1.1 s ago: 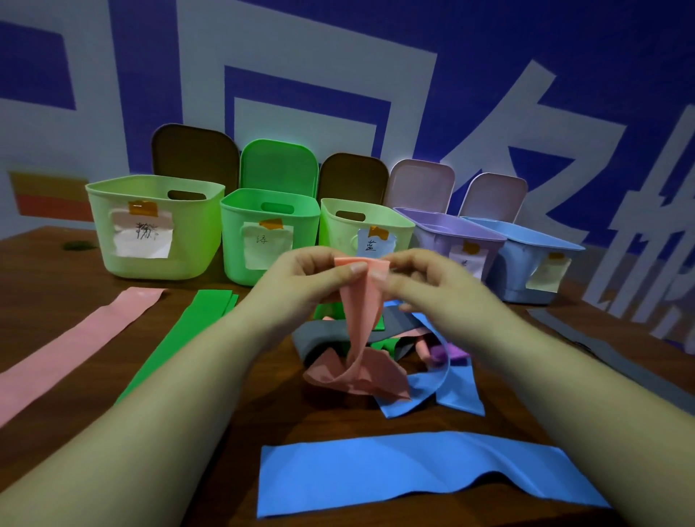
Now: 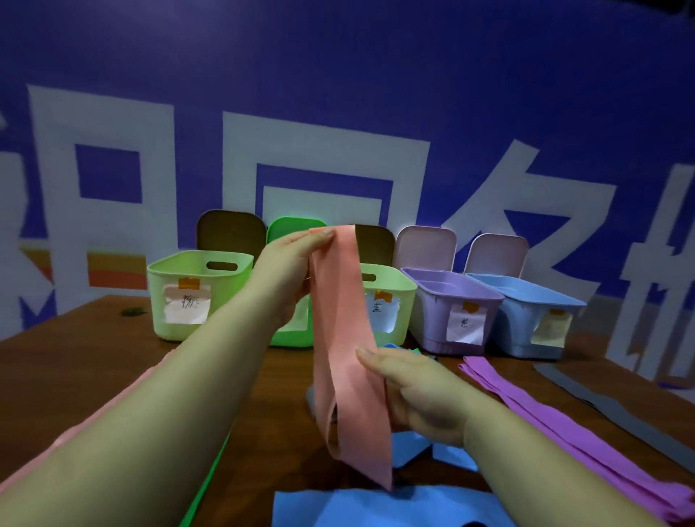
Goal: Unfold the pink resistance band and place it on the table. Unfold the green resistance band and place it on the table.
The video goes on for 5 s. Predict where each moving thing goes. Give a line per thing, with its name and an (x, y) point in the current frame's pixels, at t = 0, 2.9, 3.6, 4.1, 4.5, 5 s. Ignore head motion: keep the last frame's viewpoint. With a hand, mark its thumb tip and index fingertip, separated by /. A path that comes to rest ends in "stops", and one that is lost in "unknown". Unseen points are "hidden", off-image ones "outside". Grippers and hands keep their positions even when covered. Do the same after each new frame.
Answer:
pink resistance band: (347, 359) (168, 435) (111, 407) (114, 408) (113, 414) (140, 388)
left hand: (331, 231)/(339, 231) outside/(4, 499) outside outside/(2, 487) outside (143, 396)/(146, 390)
right hand: (356, 352)/(332, 375) (299, 349)/(290, 344) (201, 320)/(185, 318) (190, 325)/(168, 328) (179, 342)/(174, 339) (265, 348)/(267, 334)

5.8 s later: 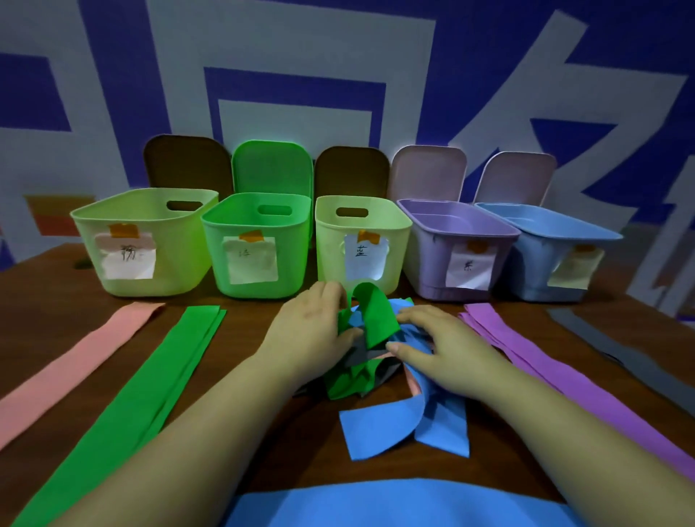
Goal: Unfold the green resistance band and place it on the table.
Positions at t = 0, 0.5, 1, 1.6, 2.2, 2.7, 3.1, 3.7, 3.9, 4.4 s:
green resistance band: (371, 310) (395, 291) (374, 280) (364, 315) (375, 284) (330, 263) (351, 246) (206, 367) (176, 388) (139, 395)
left hand: (364, 326)/(344, 298) (337, 311)/(337, 306) (324, 269)/(318, 271) (302, 343)/(293, 336) (267, 274)/(268, 278) (198, 229)/(202, 228) (233, 170)/(242, 174) (54, 452)/(44, 428) (33, 497)/(34, 450) (51, 513)/(35, 468)
right hand: (387, 341)/(387, 314) (421, 309)/(417, 307) (455, 288)/(449, 294) (478, 277)/(473, 287) (492, 281)/(484, 280) (450, 287)/(444, 279) (463, 297)/(462, 290) (326, 278)/(328, 263) (278, 279)/(273, 262) (223, 283)/(214, 283)

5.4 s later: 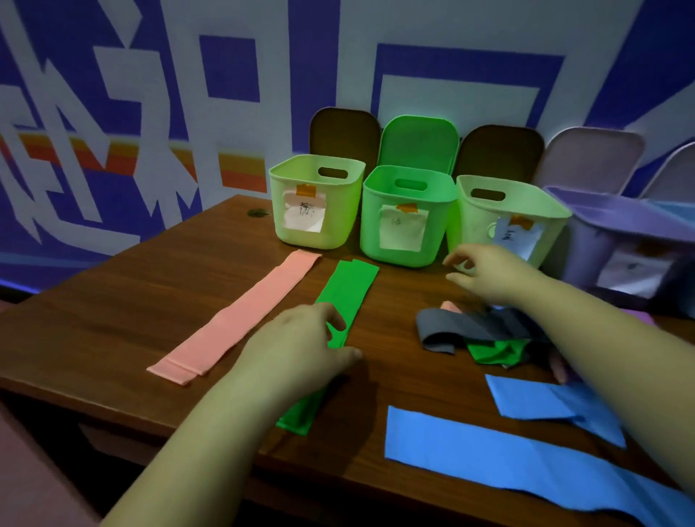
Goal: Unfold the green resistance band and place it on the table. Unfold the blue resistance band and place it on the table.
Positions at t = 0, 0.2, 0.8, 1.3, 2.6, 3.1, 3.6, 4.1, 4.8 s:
blue resistance band: (543, 399) (543, 399) (604, 355) (628, 353) (548, 307) (519, 309) (537, 286) (562, 286) (585, 276)
left hand: (369, 342)/(354, 315) (445, 348)/(431, 314) (552, 300)/(537, 267) (560, 298)/(555, 292) (433, 246)/(430, 221) (423, 244)/(401, 222) (421, 242)/(412, 224) (442, 258)/(441, 250) (466, 257)/(472, 240)
right hand: (446, 275)/(445, 260) (521, 287)/(517, 274) (563, 333)/(557, 309) (580, 331)/(595, 309) (608, 338)/(615, 334) (622, 357)/(607, 324) (648, 329)/(647, 328) (688, 313)/(680, 305) outside

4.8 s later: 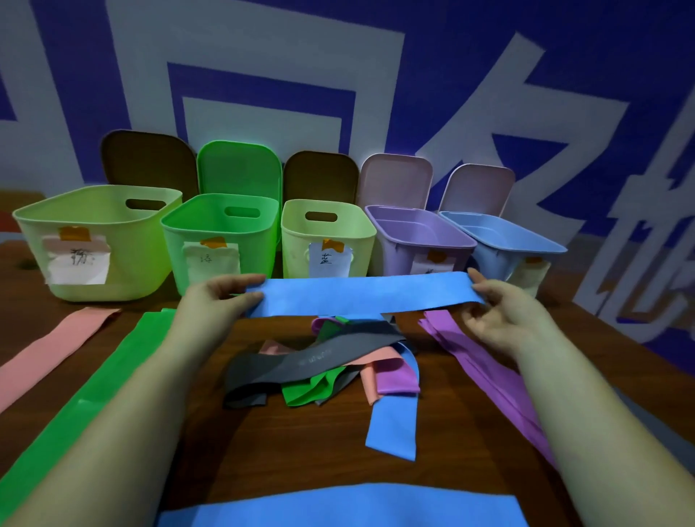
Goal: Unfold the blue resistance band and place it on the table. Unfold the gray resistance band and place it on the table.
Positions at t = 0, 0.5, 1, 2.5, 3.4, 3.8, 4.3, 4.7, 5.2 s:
blue resistance band: (367, 294) (375, 286) (353, 480) (344, 526) stops
gray resistance band: (309, 360) (309, 360) (309, 360) (310, 361) (334, 360) (364, 371) (398, 386) (454, 405) (555, 368)
left hand: (262, 292)/(265, 273) (245, 237)/(257, 216) (167, 482)/(177, 462) (286, 368)/(273, 342) (289, 382)/(260, 374) (280, 364)/(251, 361) (301, 341)/(284, 347) (341, 341)/(349, 337) (432, 296)/(433, 279)
right hand: (467, 291)/(465, 274) (500, 305)/(497, 286) (520, 475)/(507, 442) (344, 352)/(332, 324) (390, 342)/(390, 328) (436, 366)/(444, 357) (477, 402)/(505, 393) (522, 435)/(545, 430) (637, 429)/(643, 413)

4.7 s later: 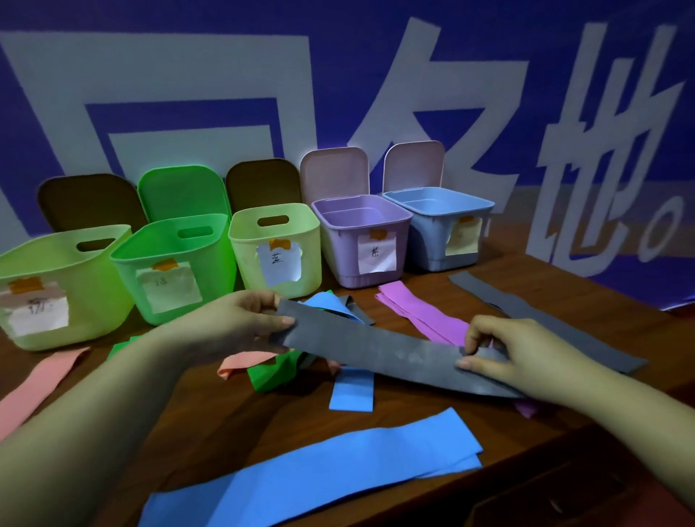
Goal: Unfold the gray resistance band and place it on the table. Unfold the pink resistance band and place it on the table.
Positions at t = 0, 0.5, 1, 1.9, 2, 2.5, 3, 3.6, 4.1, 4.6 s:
gray resistance band: (391, 353) (475, 303) (522, 290) (541, 315) (541, 315) (545, 314) (434, 285) stops
pink resistance band: (252, 362) (252, 362) (252, 362) (252, 362) (252, 362) (252, 362) (311, 329) (278, 338) (277, 321) (261, 306)
left hand: (292, 324)/(299, 319) (371, 269)/(368, 254) (427, 253)/(433, 248) (465, 275)/(472, 271) (466, 277)/(467, 273) (472, 313)/(473, 299) (293, 339)/(282, 327) (252, 344)/(252, 327) (254, 335)/(240, 334) (196, 290)/(202, 289)
right hand: (453, 365)/(471, 356) (543, 338)/(545, 324) (563, 311)/(580, 306) (574, 344)/(589, 339) (574, 344)/(588, 339) (576, 337)/(585, 326) (354, 336)/(348, 311) (295, 333)/(291, 309) (305, 327)/(314, 320) (308, 324)/(329, 321)

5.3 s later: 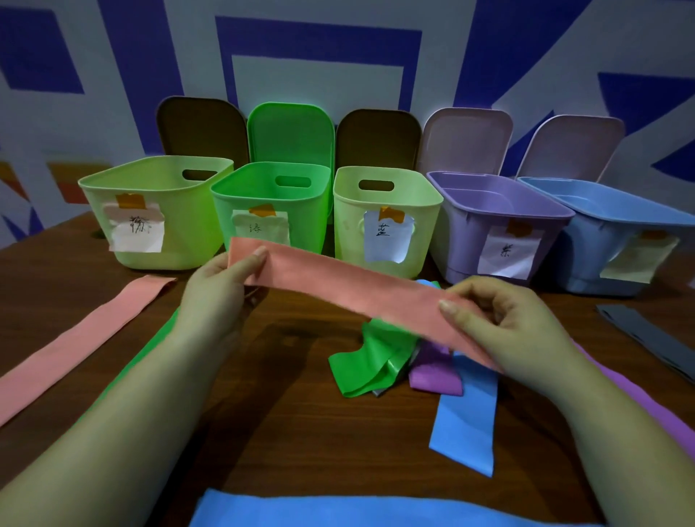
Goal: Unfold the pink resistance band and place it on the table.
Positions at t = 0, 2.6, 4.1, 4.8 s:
pink resistance band: (364, 291) (176, 367) outside outside
left hand: (262, 249)/(265, 248) outside outside (115, 362)/(121, 302)
right hand: (434, 307)/(435, 306) (336, 287)/(328, 279) (148, 289)/(143, 288) (253, 302)/(255, 271)

